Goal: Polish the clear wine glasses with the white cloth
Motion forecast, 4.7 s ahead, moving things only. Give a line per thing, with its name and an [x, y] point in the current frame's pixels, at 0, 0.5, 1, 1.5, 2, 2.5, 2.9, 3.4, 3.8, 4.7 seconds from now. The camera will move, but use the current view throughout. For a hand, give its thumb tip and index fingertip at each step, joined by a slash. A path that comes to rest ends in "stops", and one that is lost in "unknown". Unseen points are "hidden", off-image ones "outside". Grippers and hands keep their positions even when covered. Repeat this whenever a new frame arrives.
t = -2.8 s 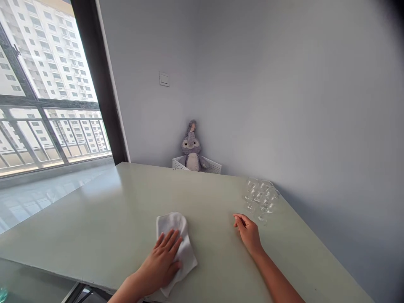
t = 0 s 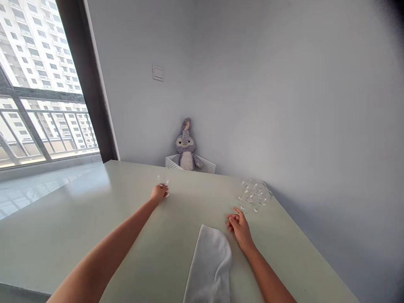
clear wine glass: [163, 184] [152, 182] [140, 180] stops
clear wine glass: [248, 195] [248, 195] [244, 196] [211, 192] [207, 191] [141, 187] [133, 187] stops
clear wine glass: [246, 188] [246, 188] [246, 188] [246, 188] [246, 188] [234, 190] [229, 196] [211, 201] [211, 198] [125, 200]
right hand: [231, 216]/[234, 208] [240, 214]/[241, 210] [237, 205]/[241, 199] [226, 206]/[227, 199] [236, 193]/[242, 189] [230, 193]/[231, 193] [225, 199]/[225, 199] [213, 208]/[212, 203] [256, 206]/[266, 203] [246, 205]/[247, 204]

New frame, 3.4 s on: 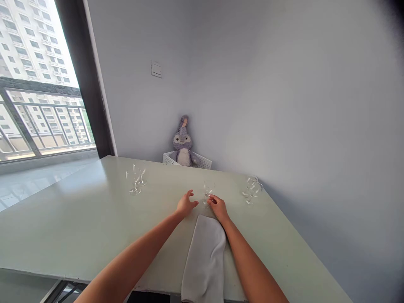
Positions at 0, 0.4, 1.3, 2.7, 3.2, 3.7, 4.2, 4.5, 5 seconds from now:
clear wine glass: [208, 193] [208, 190] [126, 192] stops
clear wine glass: [251, 192] [251, 192] [246, 193] [202, 191] [161, 186] [151, 175] stops
clear wine glass: [253, 183] [253, 183] [253, 183] [253, 183] [246, 184] [235, 189] [202, 191] [165, 189] [142, 189]
left hand: [197, 203]/[193, 192] [209, 199]/[208, 195] [136, 196]/[134, 195] [203, 200]/[202, 198] [167, 194]/[165, 193] [157, 181]/[155, 180] [162, 200]/[159, 194] [159, 198]/[156, 198] [150, 195]/[146, 200]
right hand: [209, 200]/[209, 196] [248, 198]/[257, 195] [239, 197]/[240, 196] [244, 192]/[255, 188] [239, 189]/[244, 186] [230, 196]/[230, 194] [200, 198]/[200, 195] [163, 199]/[164, 195] [189, 204]/[186, 202]

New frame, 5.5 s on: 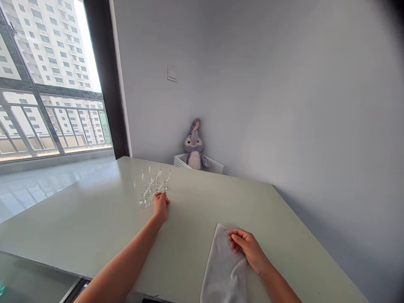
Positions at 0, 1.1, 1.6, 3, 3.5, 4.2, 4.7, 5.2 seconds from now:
white cloth: [225, 268] [217, 251] [197, 199] [208, 200] [194, 237] [277, 236] stops
left hand: [165, 193]/[162, 194] [184, 200]/[181, 192] [185, 200]/[181, 191] [183, 200]/[180, 191] [182, 199]/[180, 190] [181, 202]/[180, 195] stops
right hand: [232, 235]/[228, 235] [206, 285]/[209, 252] [186, 209]/[188, 196] [202, 208]/[208, 198] [185, 255]/[185, 227] [262, 240]/[267, 229] stops

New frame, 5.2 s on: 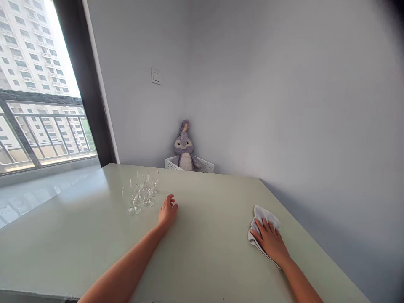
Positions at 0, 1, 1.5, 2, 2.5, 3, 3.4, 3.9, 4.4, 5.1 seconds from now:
white cloth: [264, 227] [263, 229] [262, 230] [262, 229] [235, 226] [211, 213] [218, 209] [201, 226] [205, 229] [204, 226]
clear wine glass: [147, 193] [147, 193] [147, 193] [149, 191] [156, 188] [179, 194] [191, 197] [188, 200] [198, 207] [200, 208]
left hand: [175, 205]/[174, 197] [164, 200]/[161, 194] [156, 199]/[148, 196] [159, 197]/[143, 193] [163, 195]/[149, 192] [183, 199]/[177, 195] [192, 203]/[186, 192] [190, 207]/[188, 195] [196, 211]/[201, 198] [200, 213]/[201, 201]

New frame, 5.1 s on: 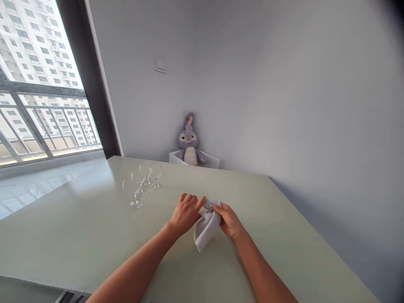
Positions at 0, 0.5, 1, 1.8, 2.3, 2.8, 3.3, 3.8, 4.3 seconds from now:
white cloth: [207, 226] [206, 226] [207, 231] [207, 205] [216, 212] [206, 225] [205, 209] [209, 232] [200, 240]
clear wine glass: [203, 206] [204, 205] [204, 209] [202, 210] [210, 209] [209, 201] [195, 205] [195, 203] [192, 202]
left hand: [203, 212]/[205, 199] [201, 211]/[204, 202] [204, 217]/[202, 205] [200, 216]/[197, 218] [206, 217]/[207, 203] [204, 219]/[203, 197] [200, 202]/[194, 197] [204, 206]/[201, 196] [200, 208]/[190, 193]
right hand: [212, 205]/[207, 206] [211, 208]/[207, 207] [210, 222]/[205, 217] [204, 211]/[199, 209] [222, 197]/[217, 200] [205, 207]/[201, 207] [203, 214]/[201, 212] [205, 221]/[198, 222] [195, 216]/[196, 228]

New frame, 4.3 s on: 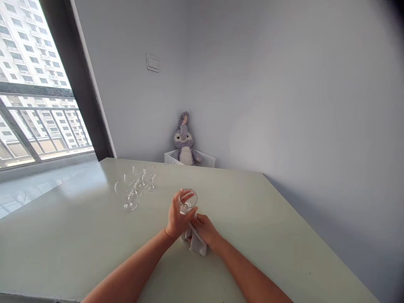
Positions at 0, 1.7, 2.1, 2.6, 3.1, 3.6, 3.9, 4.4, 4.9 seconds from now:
white cloth: [196, 239] [205, 236] [204, 235] [215, 211] [206, 220] [195, 230] [209, 230] [208, 225] [213, 226]
clear wine glass: [151, 178] [151, 178] [151, 178] [162, 176] [190, 200] [199, 207] [203, 207] [206, 208] [203, 215]
clear wine glass: [187, 201] [257, 186] stops
left hand: [195, 207]/[185, 193] [177, 197]/[172, 191] [160, 188]/[147, 186] [167, 180]/[162, 179] [196, 203]/[191, 192] [195, 210]/[197, 201] [202, 214]/[198, 206] [204, 217]/[203, 204] [200, 212]/[196, 223]
right hand: [190, 215]/[191, 228] [257, 198]/[263, 194] [204, 212]/[211, 218] [223, 197]/[222, 200] [210, 212]/[207, 212] [200, 216]/[196, 208] [210, 213]/[204, 209] [211, 208]/[207, 208] [213, 218]/[206, 217]

